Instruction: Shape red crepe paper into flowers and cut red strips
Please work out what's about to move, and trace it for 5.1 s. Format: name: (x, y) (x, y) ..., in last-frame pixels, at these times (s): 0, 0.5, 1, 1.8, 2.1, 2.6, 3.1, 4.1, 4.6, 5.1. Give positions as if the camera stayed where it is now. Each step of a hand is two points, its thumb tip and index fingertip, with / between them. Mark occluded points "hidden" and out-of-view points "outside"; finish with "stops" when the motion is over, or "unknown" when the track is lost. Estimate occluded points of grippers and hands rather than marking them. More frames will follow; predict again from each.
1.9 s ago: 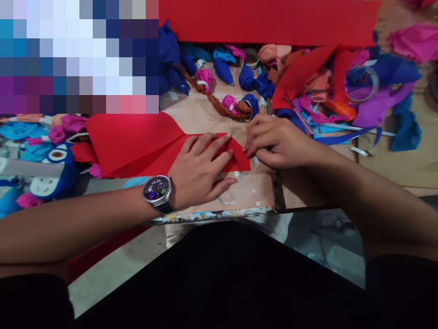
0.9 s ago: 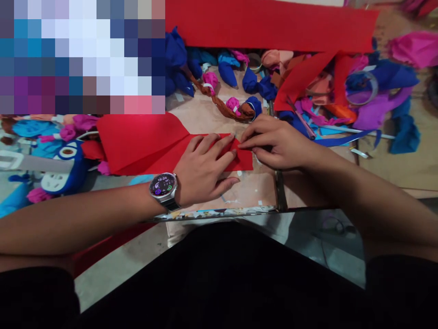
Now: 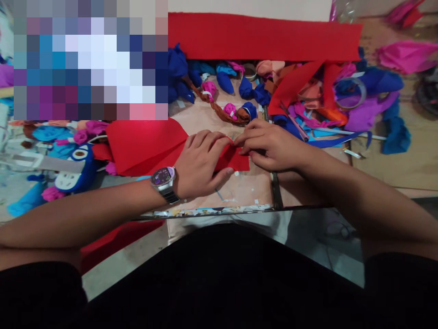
folded red crepe paper strip: (172, 150) (171, 136) (174, 134) (171, 134) stops
left hand: (234, 170)/(233, 143) (223, 137)/(228, 134) (226, 133)/(230, 131) (224, 133)/(229, 133) (224, 134)/(228, 133) (227, 140)/(230, 141) (224, 139)/(231, 138) (229, 139)/(231, 139) (225, 135)/(231, 133) (228, 137)/(231, 121)
right hand: (253, 154)/(240, 159) (252, 153)/(241, 159) (251, 153)/(242, 157) (250, 149)/(241, 155) (249, 145)/(239, 152) (249, 148)/(235, 153) (249, 148)/(235, 154) (249, 147)/(236, 153) (250, 149)/(235, 145) (261, 127)/(252, 133)

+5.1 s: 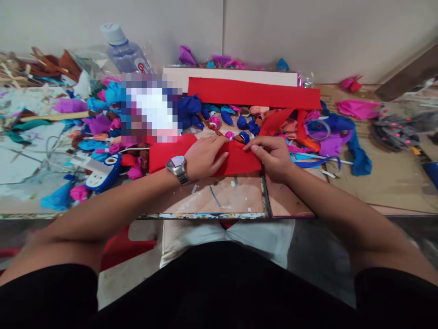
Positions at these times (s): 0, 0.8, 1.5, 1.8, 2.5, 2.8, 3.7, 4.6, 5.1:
folded red crepe paper strip: (183, 148) (217, 149) (215, 158) (188, 157) (191, 153) (197, 152) (194, 149) (193, 148) (188, 147)
left hand: (227, 154)/(230, 143) (207, 145)/(210, 139) (208, 150)/(207, 146) (230, 166)/(239, 147) (241, 151)/(237, 152) (247, 142)/(244, 146) (243, 141)/(243, 142) (244, 134)/(241, 143) (239, 127)/(239, 136)
right hand: (251, 147)/(245, 152) (257, 131)/(257, 130) (245, 147)/(243, 140) (237, 164)/(232, 151) (246, 151)/(241, 139) (250, 147)/(246, 134) stops

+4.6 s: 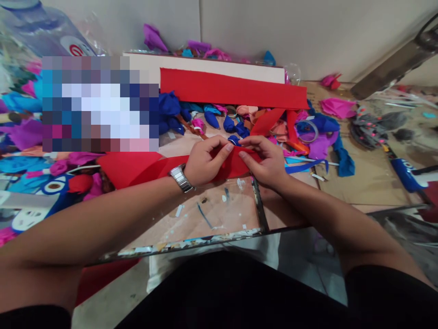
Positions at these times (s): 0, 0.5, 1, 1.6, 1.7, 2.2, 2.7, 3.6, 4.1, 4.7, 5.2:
left hand: (235, 145)/(230, 152) (229, 137)/(228, 144) (236, 148)/(231, 149) (235, 150)/(232, 151) (236, 149)/(232, 150) (234, 150)/(232, 150) (232, 152)/(232, 151) (227, 155)/(231, 153) (224, 158)/(228, 156) stops
right hand: (240, 155)/(239, 143) (240, 155)/(239, 143) (238, 157)/(237, 147) (240, 156)/(237, 149) stops

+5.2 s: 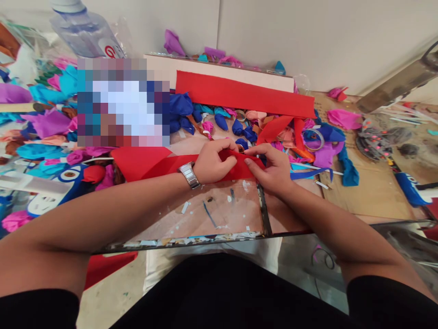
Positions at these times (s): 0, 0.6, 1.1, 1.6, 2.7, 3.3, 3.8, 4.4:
left hand: (232, 159)/(234, 158) (239, 158)/(237, 159) (239, 158)/(236, 160) (240, 158)/(238, 160) stops

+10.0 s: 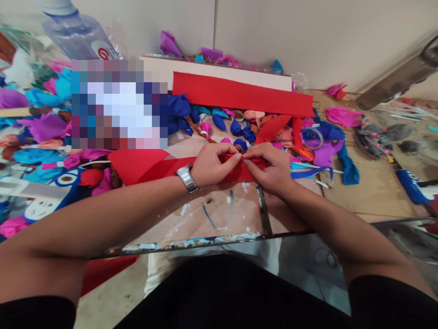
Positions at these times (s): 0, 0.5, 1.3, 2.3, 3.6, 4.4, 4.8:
left hand: (240, 155)/(238, 160) (241, 155)/(239, 159) (241, 155)/(239, 158) (243, 155)/(241, 157) (241, 153)/(239, 156) (242, 153)/(240, 158) (239, 144)/(233, 156)

